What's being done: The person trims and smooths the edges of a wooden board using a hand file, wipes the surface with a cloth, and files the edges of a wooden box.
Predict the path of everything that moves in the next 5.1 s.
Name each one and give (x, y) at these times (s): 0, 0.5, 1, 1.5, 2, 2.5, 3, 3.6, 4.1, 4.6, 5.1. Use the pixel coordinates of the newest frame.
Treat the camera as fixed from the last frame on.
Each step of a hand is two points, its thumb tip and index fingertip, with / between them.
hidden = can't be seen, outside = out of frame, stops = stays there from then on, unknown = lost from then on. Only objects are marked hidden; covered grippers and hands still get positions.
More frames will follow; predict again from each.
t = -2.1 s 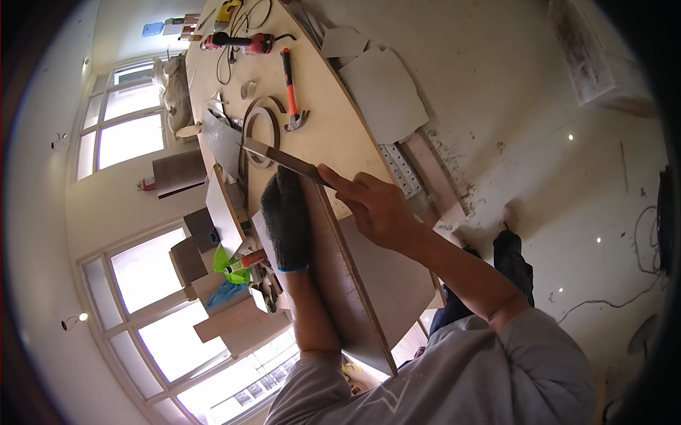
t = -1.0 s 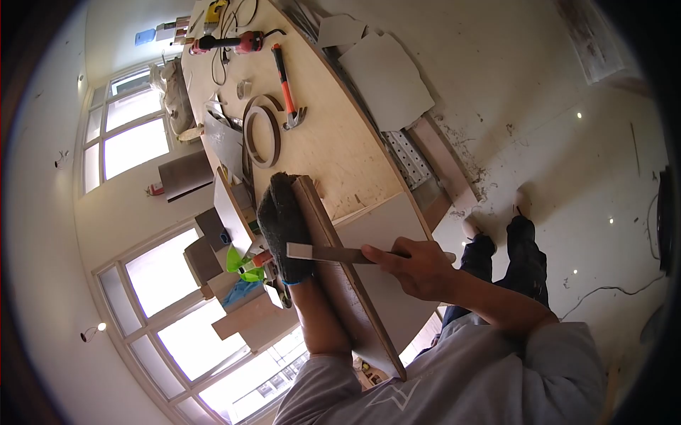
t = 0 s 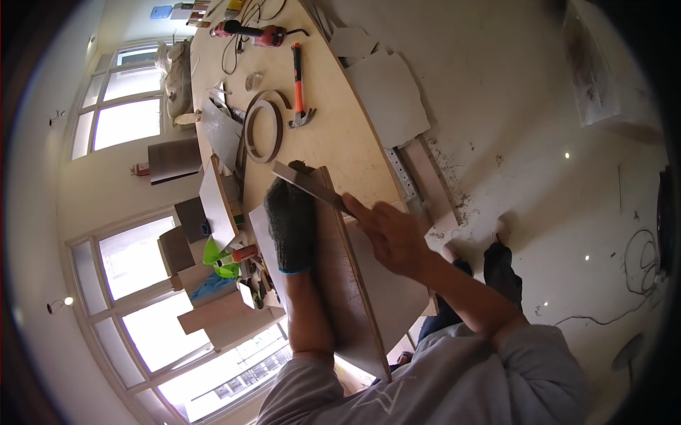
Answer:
flat metal hand file: (330, 198) (327, 152) (335, 173) (500, 224) (531, 299) (499, 312) (485, 347) (425, 328) (367, 326) (366, 314) (401, 307)
brown wood-grain board: (328, 271) (334, 269) (335, 272) (343, 258) (321, 270) (321, 270) (306, 281) (339, 242) (289, 295) (278, 299) (290, 280)
wooden box with white panels: (392, 287) (392, 287) (392, 287) (392, 287) (392, 287) (392, 287) (392, 287) (388, 294) (365, 286) (341, 277) (358, 299)
left hand: (295, 172)/(305, 174) (294, 169)/(302, 176) (297, 170)/(305, 178) (292, 166)/(303, 166) (234, 295)/(250, 291) (287, 305)/(292, 300) (275, 288)/(293, 276) (328, 281)/(337, 268) (299, 307)/(302, 296) (288, 309)/(290, 297) (317, 285)/(317, 273)
right hand: (361, 224)/(344, 192) (351, 178)/(334, 147) (357, 202)/(344, 172) (494, 234)/(498, 215) (521, 282)/(526, 281) (490, 307)/(496, 312) (481, 339)/(482, 331) (421, 313)/(426, 302) (357, 330)/(360, 325) (357, 322)/(358, 315) (391, 305)/(397, 307)

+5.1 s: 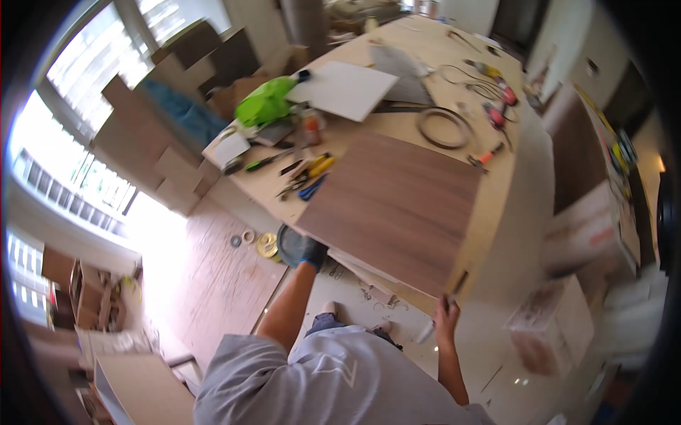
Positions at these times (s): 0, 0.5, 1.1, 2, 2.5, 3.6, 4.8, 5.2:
flat metal hand file: (447, 303) (339, 299) (261, 328) outside outside outside (354, 337) (377, 336)
wooden box with white panels: (367, 274) (376, 259) stops
left hand: (315, 226)/(321, 219) (235, 240)/(249, 253) (241, 368)/(247, 374) (212, 396)/(216, 398) (212, 391)/(213, 396) unknown
right hand: (440, 297)/(438, 302) (347, 312)/(344, 298) (281, 337)/(270, 337) outside outside outside (358, 344)/(361, 336) (378, 345)/(385, 343)

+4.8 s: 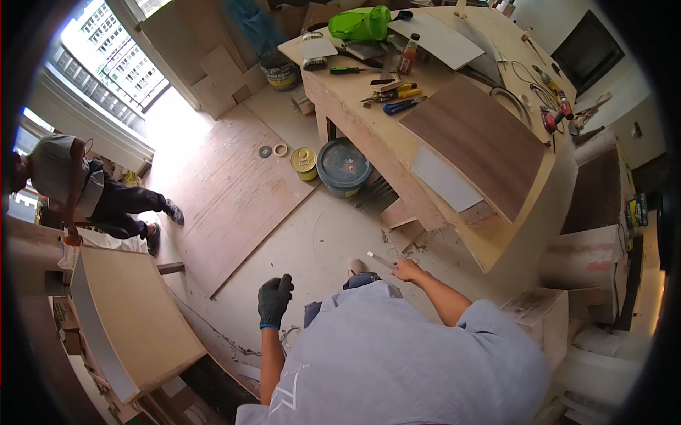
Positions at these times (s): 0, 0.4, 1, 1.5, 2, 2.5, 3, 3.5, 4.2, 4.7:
flat metal hand file: (389, 265) (410, 269) (545, 228) (533, 234) (526, 253) (531, 251) (534, 238) (525, 249) (527, 254) (521, 247)
brown wood-grain board: (477, 143) (477, 143) (477, 143) (487, 128) (502, 136) (490, 166) (489, 159) (498, 160) (515, 168) (512, 150)
blue, yellow and red cloth: hidden hidden hidden hidden hidden hidden hidden (393, 73) (525, 169) (533, 216)
left hand: (288, 275)/(290, 289) (288, 259)/(288, 258) (341, 150)/(348, 156) (436, 86)/(426, 102) (452, 89)/(453, 102) (460, 146)/(469, 143) (459, 165)/(469, 162) (392, 77)/(395, 66) (513, 174)/(528, 161) (520, 209)/(540, 213)
right hand: (392, 272)/(396, 265) (409, 279)/(414, 279) (539, 215)/(533, 219) (526, 216)/(522, 222) (526, 241)/(521, 243) (528, 236)/(522, 243) (527, 223)/(521, 233) (517, 234)/(517, 233) (525, 240)/(515, 234) (511, 234)/(512, 232)

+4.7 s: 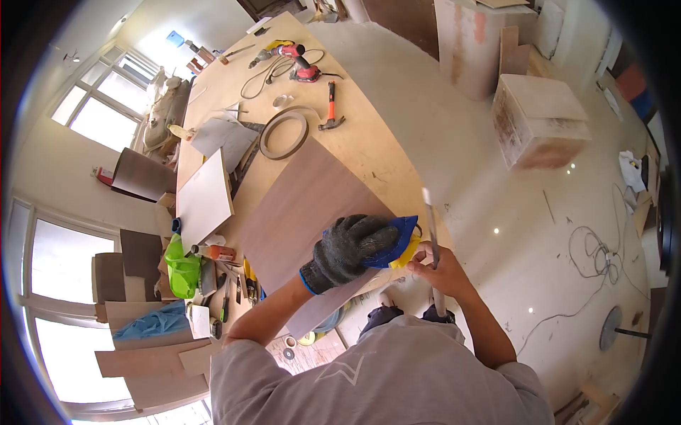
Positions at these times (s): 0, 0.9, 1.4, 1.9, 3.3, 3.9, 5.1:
flat metal hand file: (434, 244) (430, 268) (429, 275) (425, 281) (416, 297) (402, 277) (372, 238)
brown wood-grain board: (314, 221) (321, 243) (323, 244) (324, 240) (326, 251) (321, 251) (323, 246)
blue, yellow and red cloth: (396, 242) (327, 139) (326, 147) (315, 235) (313, 150) stops
left hand: (382, 259)/(394, 233) (323, 150)/(327, 131) (323, 159)/(325, 139) (322, 259)/(327, 237) (314, 158)/(308, 148) stops
right hand: (412, 262)/(413, 249) (402, 268)/(402, 250) (399, 278)/(403, 257) (396, 285)/(402, 261) (422, 306)/(417, 282) (408, 289)/(406, 261) (380, 255)/(376, 229)

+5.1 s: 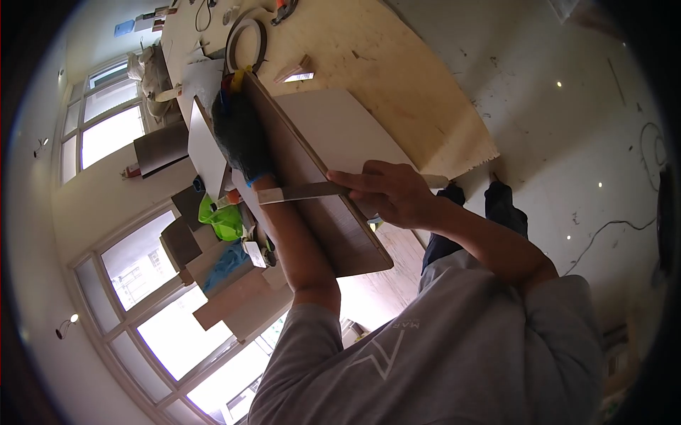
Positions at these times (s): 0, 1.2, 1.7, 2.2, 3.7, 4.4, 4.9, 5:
flat metal hand file: (335, 188) (323, 173) (350, 187) (361, 209) (346, 183) (397, 211) (400, 170) (394, 143)
brown wood-grain board: (303, 186) (302, 190) (302, 185) (300, 188) (318, 194) (308, 191) stops
right hand: (359, 204)/(335, 178) (351, 188)/(326, 163) (368, 199)/(343, 171) (385, 216)/(358, 198) (378, 195)/(351, 178) (405, 221)/(385, 201) (403, 188)/(386, 155) (401, 164)/(385, 128)

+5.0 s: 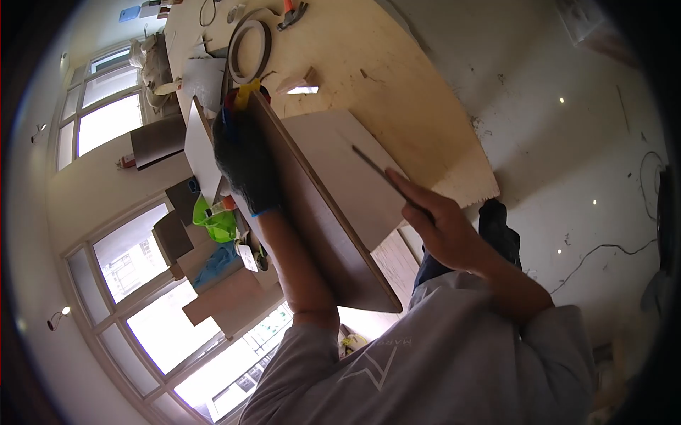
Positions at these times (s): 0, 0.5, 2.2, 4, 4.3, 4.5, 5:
flat metal hand file: (399, 189) (419, 266) (412, 306) (397, 299) (399, 299) (410, 307) (411, 311)
right hand: (403, 211)/(392, 174) (427, 263)/(419, 220) (426, 306)/(409, 303) (414, 305)/(400, 298) (414, 304)/(400, 299) (418, 306)/(402, 302) (423, 307)/(407, 304)

